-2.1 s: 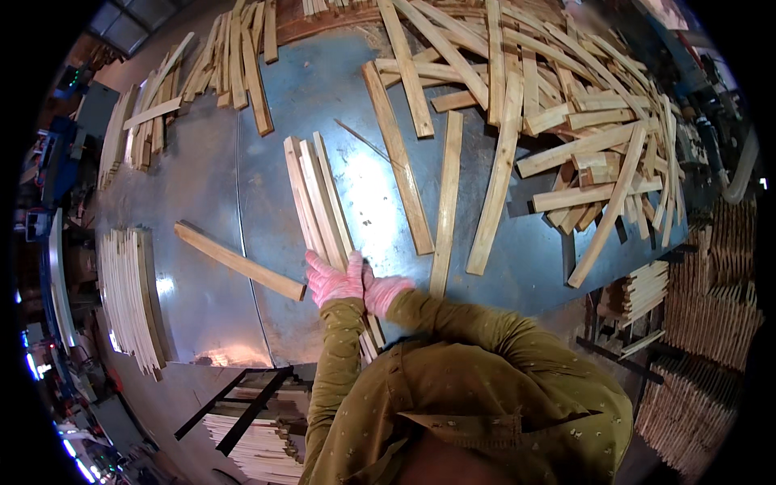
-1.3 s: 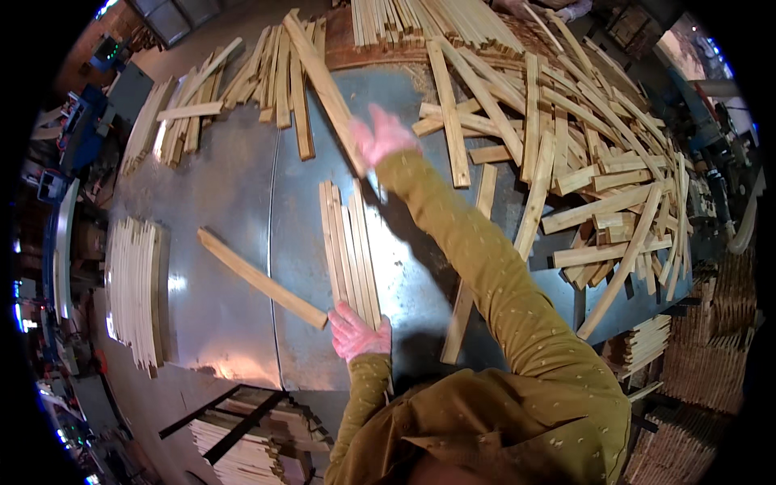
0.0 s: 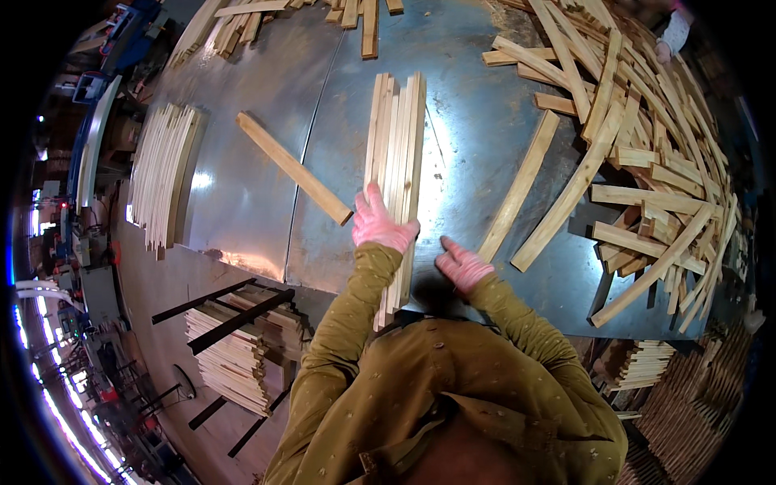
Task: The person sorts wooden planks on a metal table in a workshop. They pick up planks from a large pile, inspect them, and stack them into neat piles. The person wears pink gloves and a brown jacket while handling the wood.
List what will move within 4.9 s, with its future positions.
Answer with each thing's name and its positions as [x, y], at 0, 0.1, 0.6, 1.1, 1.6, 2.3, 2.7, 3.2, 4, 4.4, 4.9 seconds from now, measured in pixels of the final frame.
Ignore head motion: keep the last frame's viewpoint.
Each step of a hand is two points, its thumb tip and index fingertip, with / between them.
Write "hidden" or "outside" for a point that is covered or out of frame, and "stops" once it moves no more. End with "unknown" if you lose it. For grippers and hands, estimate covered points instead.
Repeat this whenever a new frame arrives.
bundle of pale wooden planks: [393, 188] [399, 184] [421, 180] [408, 169] [360, 173] [199, 178] [185, 182] stops
orange-brown wooden plank: [292, 169] [292, 169] [292, 169] [292, 169] [292, 169] [287, 156] [295, 181] [497, 256] [631, 409] [628, 384] hidden
left hand: [413, 222]/[369, 184] [406, 198]/[385, 169] [395, 205]/[392, 218] [428, 222]/[372, 186] [379, 225]/[337, 193] [206, 221]/[182, 206] [209, 209]/[191, 205] [504, 212]/[534, 212] [637, 301]/[636, 286] [644, 305]/[647, 286] [634, 295]/[637, 270]
right hand: [436, 260]/[442, 237] [445, 237]/[446, 221] [437, 234]/[464, 213] [409, 267]/[424, 239] [457, 232]/[458, 215] [330, 226]/[351, 189] [335, 264]/[351, 232] [474, 371]/[480, 349] [606, 405]/[598, 406] [610, 386]/[603, 386] [675, 356]/[681, 355]

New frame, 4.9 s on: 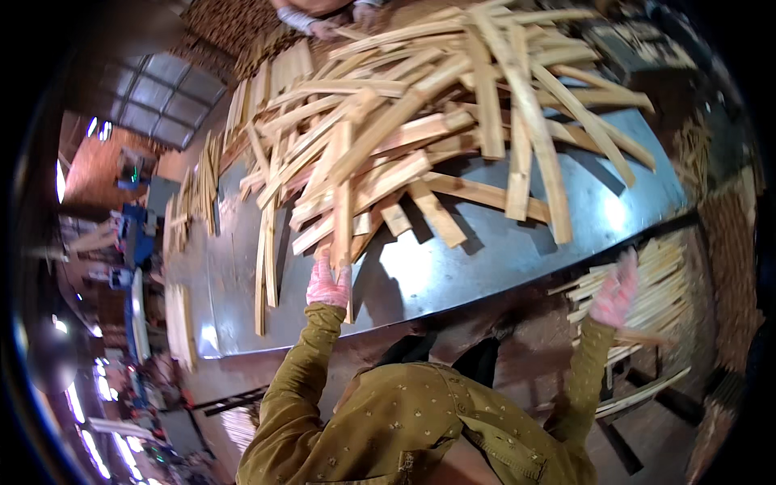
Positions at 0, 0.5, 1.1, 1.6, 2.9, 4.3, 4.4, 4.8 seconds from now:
pale wooden plank: [259, 273] [259, 273] [232, 284] [236, 284] [236, 284] [247, 270] [243, 273] hidden
long pale wooden plank: [270, 236] [287, 221] [269, 261] [250, 265] [196, 201] stops
long wooden plank: [343, 218] [343, 218] [291, 252] [300, 242] [280, 234] [249, 266] [246, 270] hidden
light wooden plank: [308, 231] [308, 231] [308, 231] [301, 262] [282, 237] [242, 269] [240, 272] hidden
left hand: [350, 271]/[324, 251] [293, 281]/[267, 268] [267, 308]/[248, 307] [267, 316]/[270, 314] [238, 270]/[225, 262] [259, 280]/[270, 284] [252, 284]/[267, 285] [256, 310]/[259, 300]
right hand: [610, 274]/[628, 261] [405, 205]/[393, 176] [318, 295]/[314, 255] [355, 271]/[335, 241] [313, 282]/[316, 252] [261, 297]/[274, 277] [259, 299]/[271, 279] [256, 309]/[263, 305]

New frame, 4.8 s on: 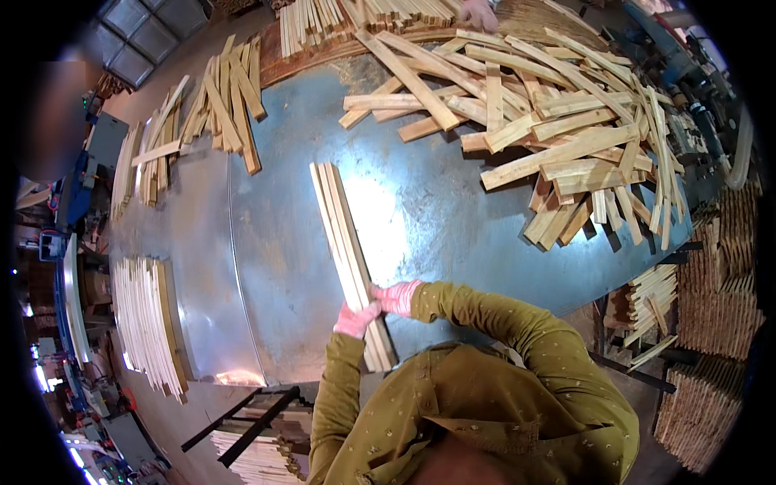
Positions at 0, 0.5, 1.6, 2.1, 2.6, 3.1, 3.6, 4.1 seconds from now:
small bundle of wooden planks: [350, 264] [310, 271] [315, 282] [317, 271] [313, 278] stops
wooden plank with dark knot: [409, 79] [392, 65] [343, 238] [323, 261] hidden hidden hidden hidden
flat tan wooden plank: [406, 101] [406, 101] [393, 202] [379, 227] [325, 251] [253, 315] [157, 205] [157, 205]
light wooden plank: [558, 155] [558, 155] [558, 155] [558, 155] [555, 168] [572, 147] [536, 175] [360, 162]
left hand: [379, 306]/[371, 288] [343, 334]/[303, 323] [376, 305]/[352, 301] [354, 334]/[307, 329] [334, 318]/[362, 295] [305, 370]/[312, 381] [173, 220]/[170, 221] [388, 194]/[427, 176]
right hand: [376, 303]/[372, 294] [415, 111]/[424, 72] [432, 215]/[410, 234] [403, 266]/[413, 235] [494, 225]/[477, 167] [532, 203]/[507, 153] [481, 226]/[459, 185] [344, 130]/[362, 86]

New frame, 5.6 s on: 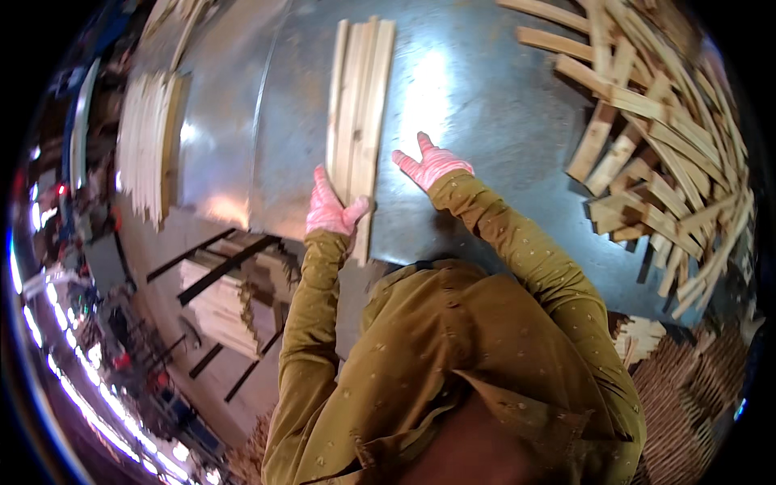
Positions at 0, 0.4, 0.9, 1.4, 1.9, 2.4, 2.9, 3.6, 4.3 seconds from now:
light wooden plank: [373, 133] [389, 150] [366, 123] hidden hidden hidden hidden hidden hidden
slim pale wooden plank: hidden hidden hidden [557, 129] [432, 118] [437, 114] [427, 129] [409, 116] [409, 116]
tan wooden plank: hidden hidden hidden hidden hidden hidden [590, 100] [657, 22] [436, 129]
reddish wooden plank: hidden hidden hidden hidden hidden hidden hidden [677, 73] [500, 140]
left hand: [364, 200]/[315, 171] [348, 201]/[318, 181] [372, 219]/[326, 182] [477, 146]/[467, 138] [429, 148]/[407, 133] [430, 157]/[460, 158] [423, 179]/[442, 183] [497, 175]/[420, 100] [444, 165]/[414, 154]
right hand: [394, 157]/[429, 134] [393, 171]/[394, 139] [398, 158]/[411, 133] [528, 163]/[556, 145] [615, 115]/[626, 78] [479, 187]/[473, 121] [573, 103]/[568, 63] unknown

